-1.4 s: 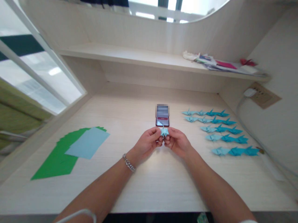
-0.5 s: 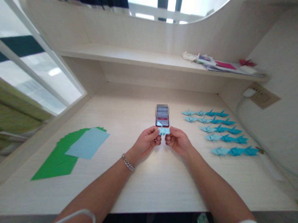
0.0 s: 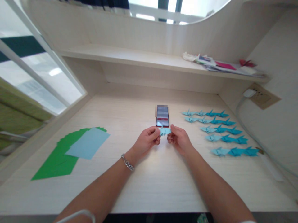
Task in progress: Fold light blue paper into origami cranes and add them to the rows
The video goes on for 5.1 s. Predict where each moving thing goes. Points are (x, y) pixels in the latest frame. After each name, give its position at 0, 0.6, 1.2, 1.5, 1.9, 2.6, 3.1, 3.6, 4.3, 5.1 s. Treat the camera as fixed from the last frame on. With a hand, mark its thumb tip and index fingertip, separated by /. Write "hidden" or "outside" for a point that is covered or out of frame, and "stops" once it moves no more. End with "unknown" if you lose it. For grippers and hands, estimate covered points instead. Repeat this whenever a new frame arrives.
light blue origami crane: (164, 131) (165, 131) (165, 130) (162, 126) (163, 127) (183, 122) (192, 125) (193, 127) stops
left hand: (161, 132)/(160, 137) (160, 131)/(157, 136) (160, 130)/(158, 135) (157, 127)/(156, 132) (160, 129)/(159, 134) (162, 131)/(161, 135) (162, 132)/(162, 135) (162, 132)/(162, 136) (162, 133)/(162, 136) (143, 128)/(144, 126)
right hand: (171, 126)/(169, 133) (171, 126)/(171, 132) (171, 126)/(170, 132) (173, 126)/(173, 128) (166, 132)/(165, 132) (188, 125)/(186, 125) (196, 129)/(194, 128) (198, 130)/(196, 129) (197, 131)/(196, 131) (179, 134)/(178, 140)

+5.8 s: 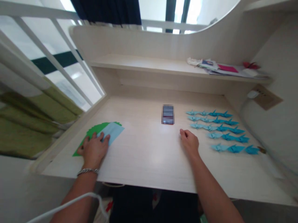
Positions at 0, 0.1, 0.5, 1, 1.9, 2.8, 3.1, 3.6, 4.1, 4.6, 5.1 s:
light blue paper sheet: (109, 133) (110, 134) (111, 131) (166, 138) (168, 136) (167, 130) (169, 133) (170, 135) (170, 135) (169, 138) (168, 138)
left hand: (109, 136)/(106, 134) (109, 136)/(106, 134) (110, 135)/(108, 129) (161, 139)/(160, 129) (163, 133)/(164, 126) (163, 132)/(162, 133) (164, 134)/(165, 135) (167, 134)/(167, 132) (166, 133)/(166, 130) (167, 136)/(168, 135) (168, 135)/(168, 134)
right hand: (182, 131)/(182, 136) (183, 131)/(182, 136) (184, 130)/(182, 134) (169, 134)/(169, 138) (174, 135)/(178, 129) (176, 133)/(174, 133) (177, 133)/(174, 133) (177, 133)/(173, 131) (177, 133)/(173, 132) (176, 134)/(171, 135) (174, 132)/(174, 130)

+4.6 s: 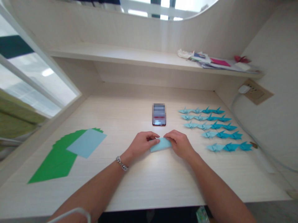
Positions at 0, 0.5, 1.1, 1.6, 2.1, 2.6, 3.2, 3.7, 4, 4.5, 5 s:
light blue paper sheet: (161, 144) (160, 143) (160, 145) (160, 145) (160, 146) (159, 150) (159, 151) (159, 151) (159, 151) (161, 147) (162, 145)
left hand: (159, 141)/(160, 139) (160, 139)/(160, 138) (162, 140)/(162, 138) (161, 139)/(162, 138) (161, 139)/(162, 139) (162, 139)/(163, 139) (162, 139)/(162, 140) (163, 140)/(162, 141) (162, 139)/(161, 140) (161, 136)/(160, 136) (160, 135)/(160, 135)
right hand: (169, 138)/(163, 139) (167, 135)/(166, 133) (166, 137)/(165, 133) (166, 136)/(165, 133) (166, 136)/(165, 133) (165, 138)/(163, 134) (164, 138)/(163, 135) (164, 139)/(166, 136) (164, 138)/(166, 134) (167, 135)/(169, 131) (166, 133)/(166, 135)

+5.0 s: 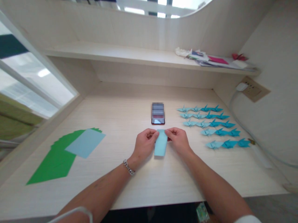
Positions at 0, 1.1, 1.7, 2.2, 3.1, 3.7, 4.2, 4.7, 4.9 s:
light blue paper sheet: (161, 144) (164, 137) (162, 135) (162, 135) (163, 134) (161, 132) (157, 133) (156, 144) (158, 140)
left hand: (160, 133)/(159, 134) (162, 136)/(161, 139) (160, 134)/(160, 139) (161, 135)/(160, 138) (164, 138)/(161, 141) (161, 135)/(158, 139) (161, 137)/(159, 137) (155, 131)/(152, 128) (151, 127)/(148, 124)
right hand: (165, 131)/(165, 133) (165, 132)/(165, 135) (163, 134)/(162, 137) (163, 134)/(162, 137) (164, 133)/(164, 138) (162, 134)/(162, 138) (160, 137)/(162, 141) (159, 144)/(162, 146) (163, 142)/(165, 145)

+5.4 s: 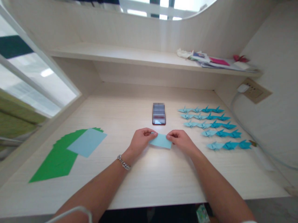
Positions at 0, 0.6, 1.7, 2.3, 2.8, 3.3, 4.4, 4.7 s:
light blue paper sheet: (161, 141) (162, 148) (161, 149) (167, 139) (159, 142) (158, 143) (155, 146) (156, 148)
left hand: (158, 135)/(157, 134) (161, 140)/(161, 142) (158, 142)/(159, 145) (150, 139)/(151, 141) (159, 136)/(159, 137) (159, 136)/(159, 136) (158, 140)/(159, 138) (159, 141)/(160, 140)
right hand: (167, 138)/(166, 140) (164, 142)/(162, 143) (166, 137)/(167, 140) (174, 130)/(174, 133) (166, 133)/(165, 136) (163, 137)/(163, 137) (166, 140)/(163, 137) (162, 141)/(161, 140)

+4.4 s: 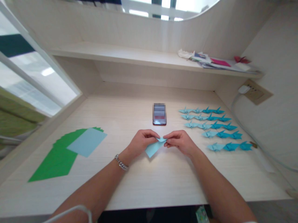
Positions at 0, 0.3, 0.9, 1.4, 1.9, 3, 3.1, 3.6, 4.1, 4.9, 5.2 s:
right hand: (167, 141)/(164, 138) (163, 141)/(162, 140) (162, 142)/(161, 140) (162, 143)/(161, 140) (163, 142)/(163, 136) (164, 138)/(165, 135) (166, 135)/(166, 133) (163, 138)/(163, 137) (162, 140)/(161, 138) stops

